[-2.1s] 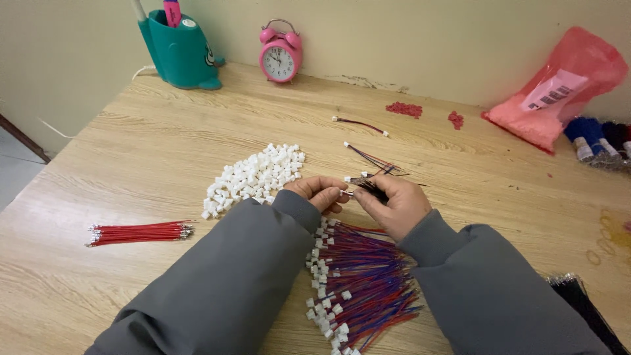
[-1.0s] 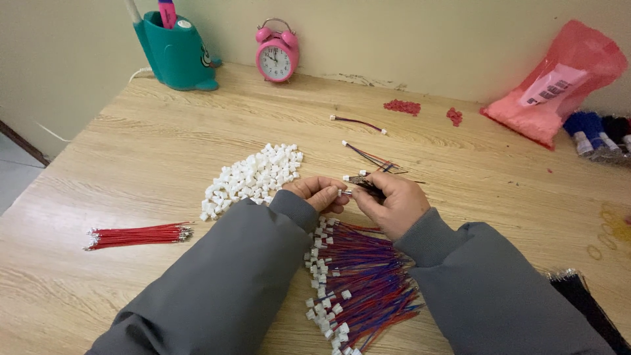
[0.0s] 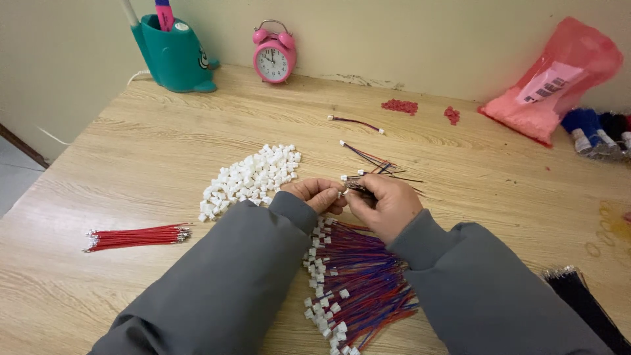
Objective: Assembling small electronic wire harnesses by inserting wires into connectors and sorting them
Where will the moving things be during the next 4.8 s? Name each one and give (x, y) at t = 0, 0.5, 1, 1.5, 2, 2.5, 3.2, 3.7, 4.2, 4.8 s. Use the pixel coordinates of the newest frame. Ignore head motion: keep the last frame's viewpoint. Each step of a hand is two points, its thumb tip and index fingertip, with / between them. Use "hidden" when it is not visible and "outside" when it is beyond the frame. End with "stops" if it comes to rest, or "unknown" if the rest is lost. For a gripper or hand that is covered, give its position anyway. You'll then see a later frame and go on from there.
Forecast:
bunch of black wires: (366, 193) (374, 177) (356, 215) (361, 210) (358, 210) (367, 182) (367, 188) (369, 188) (364, 191) (364, 191)
wire harness with white connector: (348, 194) (361, 181) (359, 190) (359, 190) (359, 190) hidden hidden hidden hidden hidden
wire harness with white connector: hidden hidden hidden hidden (340, 216) (355, 223) (359, 214) (346, 194) stops
left hand: (337, 189)/(342, 187) (335, 185)/(337, 180) (327, 188)/(329, 172) (339, 209)/(340, 202) (334, 209)/(336, 207) (334, 199)/(337, 195) (338, 193)/(339, 194) (332, 190)/(339, 183) (328, 195)/(332, 184) (333, 197)/(335, 185)
right hand: (350, 193)/(355, 194) (367, 181)/(365, 180) (347, 224)/(357, 217) (346, 216)/(348, 212) (353, 216)/(354, 211) (362, 190)/(361, 192) (351, 196)/(351, 192) stops

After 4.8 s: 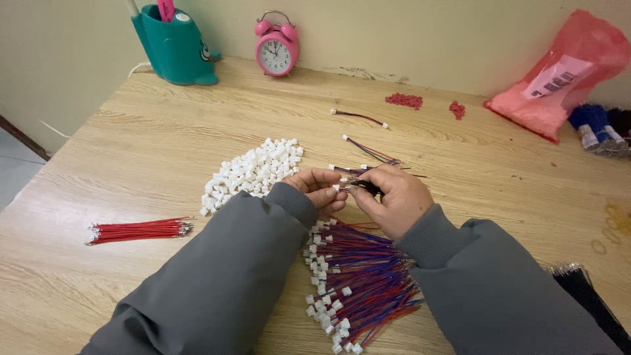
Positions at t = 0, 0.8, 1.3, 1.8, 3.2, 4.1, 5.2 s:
bunch of black wires: (367, 186) (365, 188) (370, 177) (371, 172) (369, 187) (366, 189) (362, 189)
wire harness with white connector: hidden hidden (344, 221) (343, 221) (345, 194) (345, 195) (355, 195)
left hand: (335, 192)/(338, 179) (338, 194)/(340, 181) (334, 189)/(335, 172) (325, 207)/(330, 200) (333, 191)/(339, 186) (336, 187)/(340, 184) (335, 182)/(335, 178)
right hand: (357, 188)/(357, 187) (355, 188)/(359, 192) (361, 182)/(365, 180) (362, 177)/(365, 181) (353, 195)/(352, 190) (351, 194)/(355, 192) (356, 202)/(365, 197)

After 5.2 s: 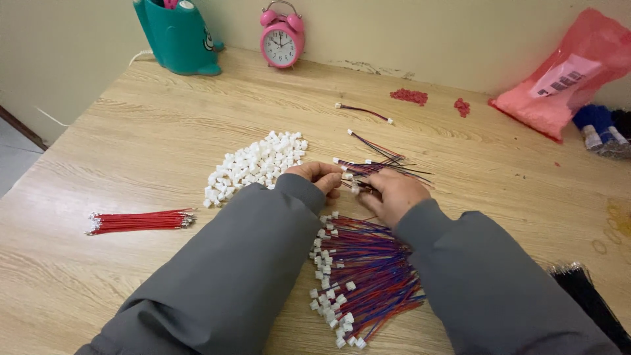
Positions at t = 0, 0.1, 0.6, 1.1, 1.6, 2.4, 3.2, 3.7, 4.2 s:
bunch of black wires: (367, 184) (372, 182) (380, 174) (372, 176) (394, 156) (380, 190) (373, 186) (374, 180) (377, 178)
wire harness with white connector: (360, 190) (362, 184) (370, 174) (364, 177) (389, 156) hidden hidden hidden hidden
left hand: (340, 177)/(339, 173) (338, 175)/(338, 171) (337, 175)/(339, 164) (342, 181)/(349, 173) (353, 186)/(358, 171) (331, 172)/(339, 156) (350, 185)/(351, 178) stops
right hand: (361, 197)/(369, 192) (364, 188)/(368, 185) (369, 174)/(366, 172) (366, 185)/(367, 182) (383, 159)/(378, 161) (375, 198)/(378, 196) (361, 190)/(360, 187) (365, 185)/(369, 189) (364, 184)/(364, 187)

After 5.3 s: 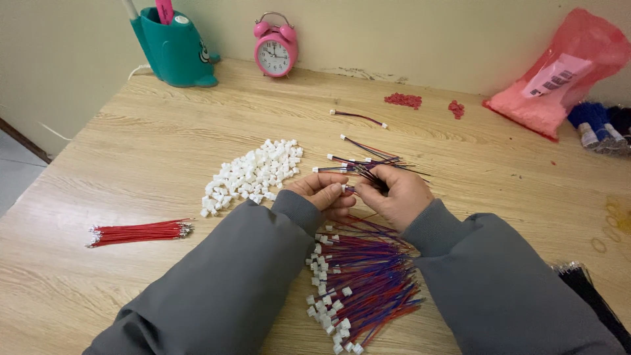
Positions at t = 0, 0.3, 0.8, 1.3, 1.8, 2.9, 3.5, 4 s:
bunch of black wires: (377, 182) (371, 185) (378, 163) (376, 161) (363, 185) (369, 182) (372, 179) (375, 181)
wire harness with white connector: (353, 189) (351, 191) (362, 170) (366, 172) (366, 172) hidden hidden hidden
wire harness with white connector: hidden hidden (370, 223) (363, 225) (368, 216) (368, 209) stops
left hand: (340, 186)/(345, 181) (341, 187)/(346, 182) (338, 192)/(338, 175) (342, 215)/(338, 208) (339, 210)/(345, 200) (341, 189)/(343, 185) (341, 190)/(345, 184) (337, 185)/(342, 181)
right hand: (361, 189)/(361, 187) (359, 188)/(359, 188) (374, 169)/(373, 172) (372, 172)/(368, 178) (358, 188)/(361, 199) (357, 187)/(359, 192) (356, 186)/(357, 184) (358, 188)/(358, 186)

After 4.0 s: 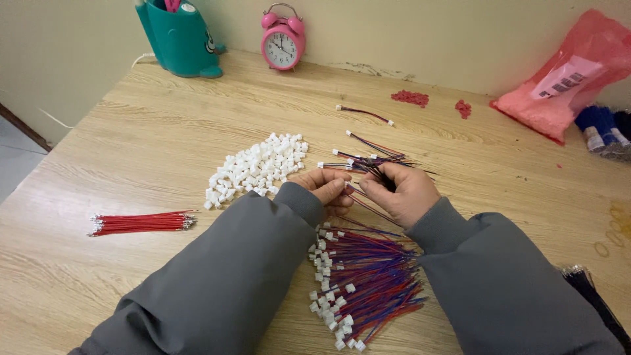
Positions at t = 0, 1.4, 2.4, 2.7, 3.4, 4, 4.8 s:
wire harness with white connector: (373, 207) (366, 203) (364, 197) (358, 186) (357, 188) (361, 192) (357, 186)

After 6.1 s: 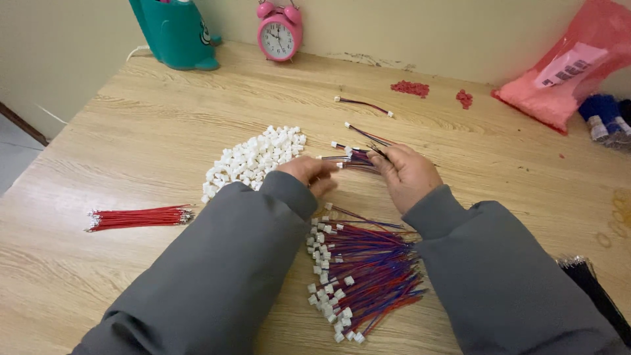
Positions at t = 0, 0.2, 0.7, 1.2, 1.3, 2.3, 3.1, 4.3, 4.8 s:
bunch of black wires: (381, 153) (387, 148) (364, 174) (358, 180) (357, 180) (377, 173) (374, 174) (354, 204) (350, 212)
wire harness with white connector: (360, 217) (360, 217) (357, 196) (365, 203) (365, 203) (352, 180) (352, 179) (370, 173) (370, 173)
left hand: (336, 182)/(334, 166) (334, 207)/(336, 189) (339, 192)/(340, 182) (345, 183)/(343, 180) (344, 181)/(343, 179) (341, 180)/(342, 166) (343, 180)/(342, 167) (332, 183)/(338, 169) (330, 180)/(337, 169)
right hand: (377, 160)/(375, 161) (379, 152)/(376, 156) (360, 178)/(361, 186) (356, 185)/(357, 195) (355, 187)/(356, 197) (359, 177)/(359, 176) (361, 176)/(361, 182) (352, 215)/(361, 208) (346, 222)/(355, 217)

